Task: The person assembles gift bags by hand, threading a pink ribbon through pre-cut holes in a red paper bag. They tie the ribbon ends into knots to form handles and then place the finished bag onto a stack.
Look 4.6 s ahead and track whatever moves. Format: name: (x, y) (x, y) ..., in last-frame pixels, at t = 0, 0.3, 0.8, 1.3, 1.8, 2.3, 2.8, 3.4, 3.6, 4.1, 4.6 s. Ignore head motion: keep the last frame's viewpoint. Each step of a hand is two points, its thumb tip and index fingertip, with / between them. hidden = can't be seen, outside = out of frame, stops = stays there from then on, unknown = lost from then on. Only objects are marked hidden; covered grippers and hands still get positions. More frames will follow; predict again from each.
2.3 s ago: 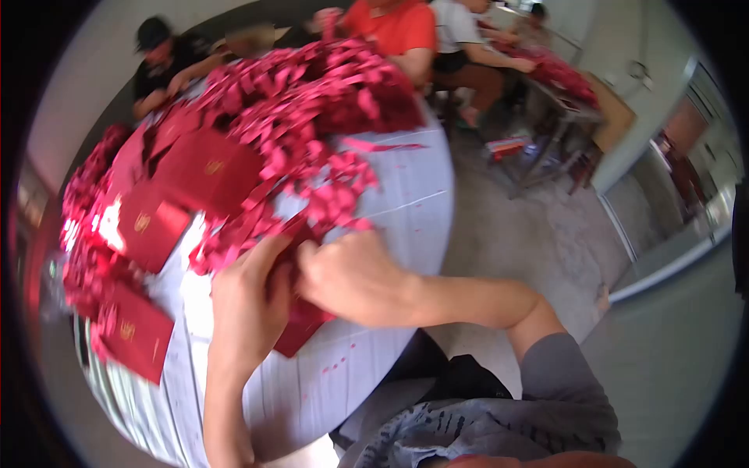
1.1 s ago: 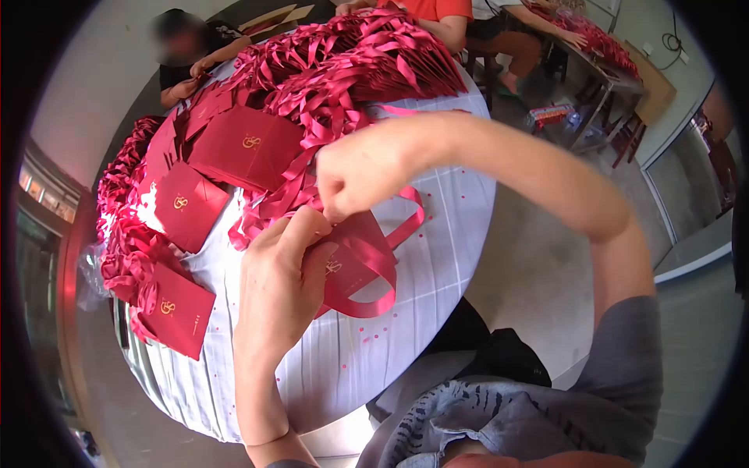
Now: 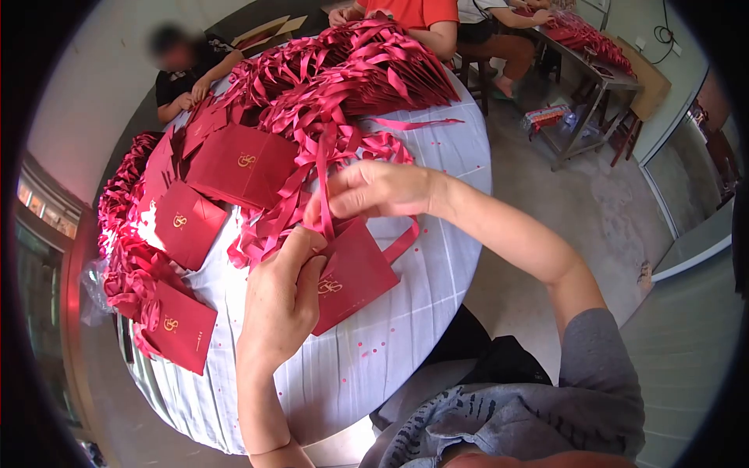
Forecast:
red paper gift bag: (348, 276) (355, 276) (344, 284) (314, 284) (320, 302) (334, 319) (330, 329) (378, 343) (378, 346) (386, 346) (374, 345)
pink ribbon: (324, 199) (319, 183) (298, 199) (307, 177) (308, 199) (311, 314) (261, 303) (296, 312) (277, 325) (304, 317) (308, 311)
left hand: (314, 260)/(317, 250) (329, 268)/(321, 255) (305, 277)/(316, 249) (243, 290)/(234, 271) (254, 284)/(290, 282) (313, 324)/(284, 270) (308, 323)/(268, 270) (343, 336)/(327, 297) (346, 342)/(345, 307) (349, 337)/(357, 310) (342, 327)/(343, 296)
right hand: (326, 205)/(310, 215) (315, 217)/(317, 220) (318, 225)/(325, 217) (312, 212)/(323, 215) (318, 233)/(325, 230) (279, 279)/(303, 261) (272, 297)/(289, 269) (269, 305)/(270, 306) (265, 315)/(262, 318) (278, 317)/(271, 318) (343, 311)/(336, 301)

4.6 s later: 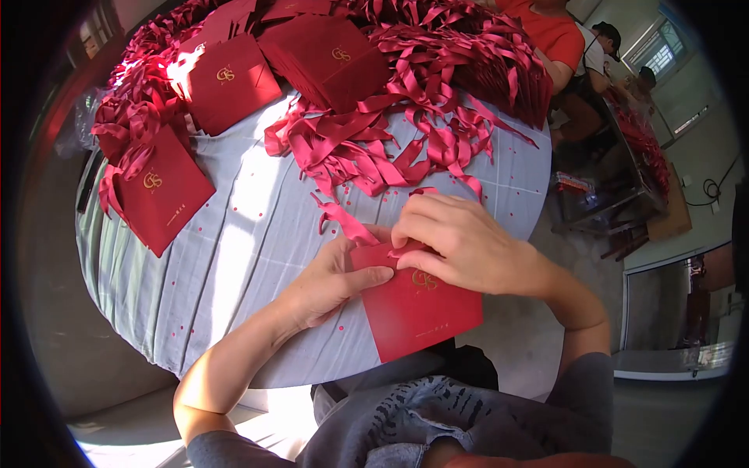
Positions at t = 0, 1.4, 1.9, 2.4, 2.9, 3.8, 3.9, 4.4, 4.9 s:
red paper gift bag: (421, 304) (421, 309) (421, 305) (431, 313) (430, 306) (420, 311) (413, 318) (382, 322) (148, 197)
pink ribbon: (365, 236) (367, 238) (377, 245) (379, 253) (369, 237) (419, 245) (407, 244) (381, 228) (122, 158)
left hand: (394, 271)/(399, 238) (392, 276)/(388, 234) (392, 274)/(387, 233) (401, 286)/(396, 259) (403, 284)/(401, 250) (336, 202)/(345, 214) (318, 191)/(333, 198) (294, 189)/(309, 192) (74, 187)/(60, 170)
right hand: (406, 254)/(408, 241) (400, 258)/(401, 261) (396, 253)/(398, 245) (358, 245)/(362, 236) (373, 193)/(377, 171) (432, 236)/(434, 230) (424, 240)/(424, 234) (387, 213)/(374, 222) (145, 113)/(162, 115)

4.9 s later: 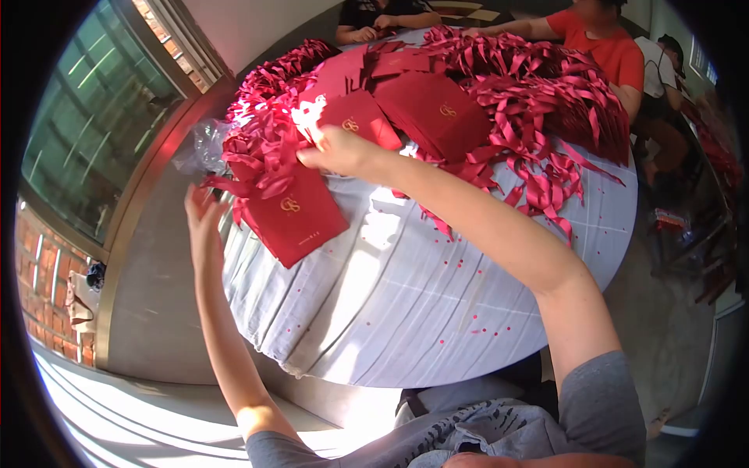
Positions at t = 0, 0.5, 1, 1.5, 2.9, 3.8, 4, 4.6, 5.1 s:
red paper gift bag: (295, 218) (302, 218) (296, 213) (275, 196) (285, 196) stops
pink ribbon: (267, 185) (278, 185) (266, 186) (250, 172) hidden hidden hidden hidden hidden
stack of red gift bags with ribbons: (288, 214) (293, 211) (286, 204) (266, 190) (280, 189) stops
left hand: (215, 199)/(196, 182) (279, 218)/(257, 207) (273, 215)/(252, 198) (252, 205)/(221, 186) (585, 369)/(602, 381) (575, 397)/(584, 388) (568, 372)/(582, 383) stops
right hand: (293, 154)/(305, 157) (320, 217)/(327, 182) (305, 200)/(322, 174) (283, 187)/(293, 145) (519, 146)/(514, 136) (517, 179)/(512, 177) (517, 181)/(514, 178) (518, 180)/(518, 175) (514, 183)/(514, 180)

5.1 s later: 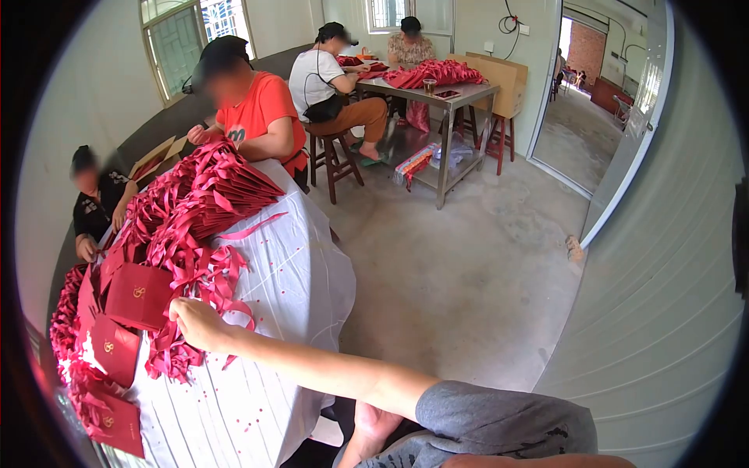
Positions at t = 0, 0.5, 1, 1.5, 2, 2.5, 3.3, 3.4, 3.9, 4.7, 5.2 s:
red paper gift bag: (114, 350) (114, 350) (114, 350) (114, 350) (119, 349) (87, 341) (162, 403) (160, 406) (144, 387) (154, 378) (174, 386)
pink ribbon: hidden hidden hidden (178, 290) (174, 293) (179, 303) (180, 361) (180, 362) (128, 370) (123, 362) (153, 372)
left hand: (364, 377)/(393, 372) (370, 378)/(393, 379) outside (110, 352)/(98, 338) (103, 349)/(92, 335) (74, 348)/(69, 342) (153, 433)/(136, 403) (151, 436)/(135, 401) (130, 399)/(127, 386) (131, 394)/(128, 385) (143, 395)/(147, 389)
right hand: (179, 316)/(177, 314) (202, 355)/(197, 343) (187, 328)/(187, 325) (180, 278)/(176, 276) (179, 286)/(173, 282) (181, 292)/(177, 290) (181, 356)/(176, 354) (182, 357)/(177, 354) (132, 364)/(120, 361) (128, 359)/(118, 356) (147, 379)/(141, 374)

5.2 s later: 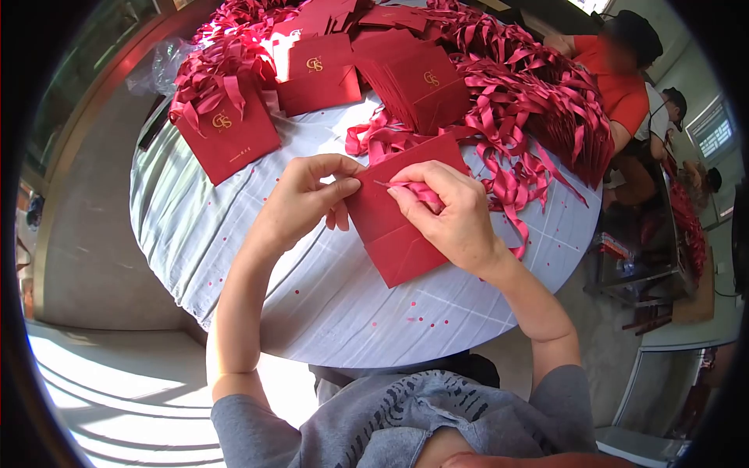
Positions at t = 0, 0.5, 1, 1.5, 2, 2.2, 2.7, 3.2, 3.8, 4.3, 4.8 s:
red paper gift bag: (404, 216) (413, 205) (424, 166) (435, 161) (417, 177) (412, 214) (432, 206) (435, 200) (383, 169) (396, 169) (410, 176)
pink ribbon: (426, 197) (423, 205) (432, 210) (454, 278) (459, 276) (445, 264) (444, 248) (417, 215) (389, 173) (431, 194) (437, 217)
left hand: (354, 181)/(364, 178) (363, 187)/(369, 180) (385, 198)/(392, 176) (387, 200)/(405, 176) (379, 196)/(395, 169) (380, 204)/(382, 181) (404, 207)/(401, 192) (390, 203)/(414, 183) (351, 161)/(352, 143) (352, 157)/(350, 144) (414, 146)/(403, 130)
right hand: (400, 188)/(403, 178) (399, 194)/(411, 194) (409, 196)/(427, 198) (412, 200)/(421, 200) (411, 189)/(428, 159) (414, 182)/(412, 180) (404, 176)/(406, 178) (352, 60)/(356, 70) (423, 184)/(415, 173) (488, 228)/(488, 223) (490, 262)/(492, 255)

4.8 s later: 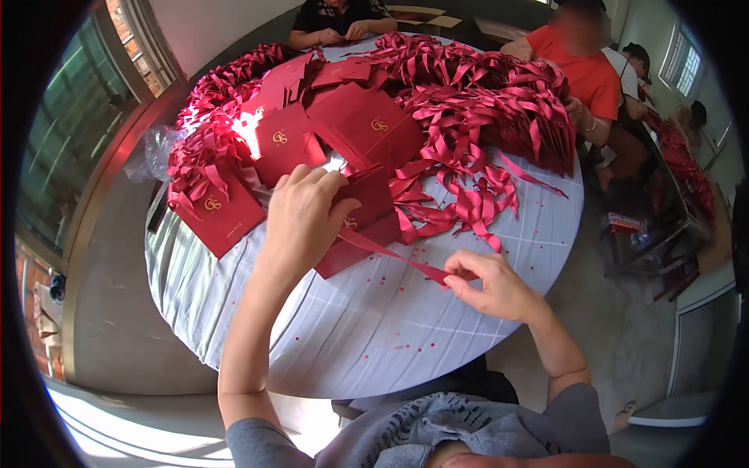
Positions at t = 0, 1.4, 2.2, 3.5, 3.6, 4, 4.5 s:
red paper gift bag: (357, 225) (375, 226) (390, 224) (395, 236) stops
pink ribbon: (392, 254) (413, 263) (415, 266) (406, 260) (405, 256) (396, 251) (401, 169)
left hand: (352, 200)/(339, 189) (365, 195)/(368, 184) (373, 208)/(384, 194) (378, 225)/(377, 217) (379, 224)/(381, 214) (379, 214)/(378, 206) (380, 215)/(377, 211)
right hand: (451, 282)/(452, 276) (397, 201)/(397, 199) (396, 205)/(401, 210) (395, 209)/(410, 211) (390, 207)/(396, 208) (382, 204)/(392, 203) (417, 108)/(402, 116)

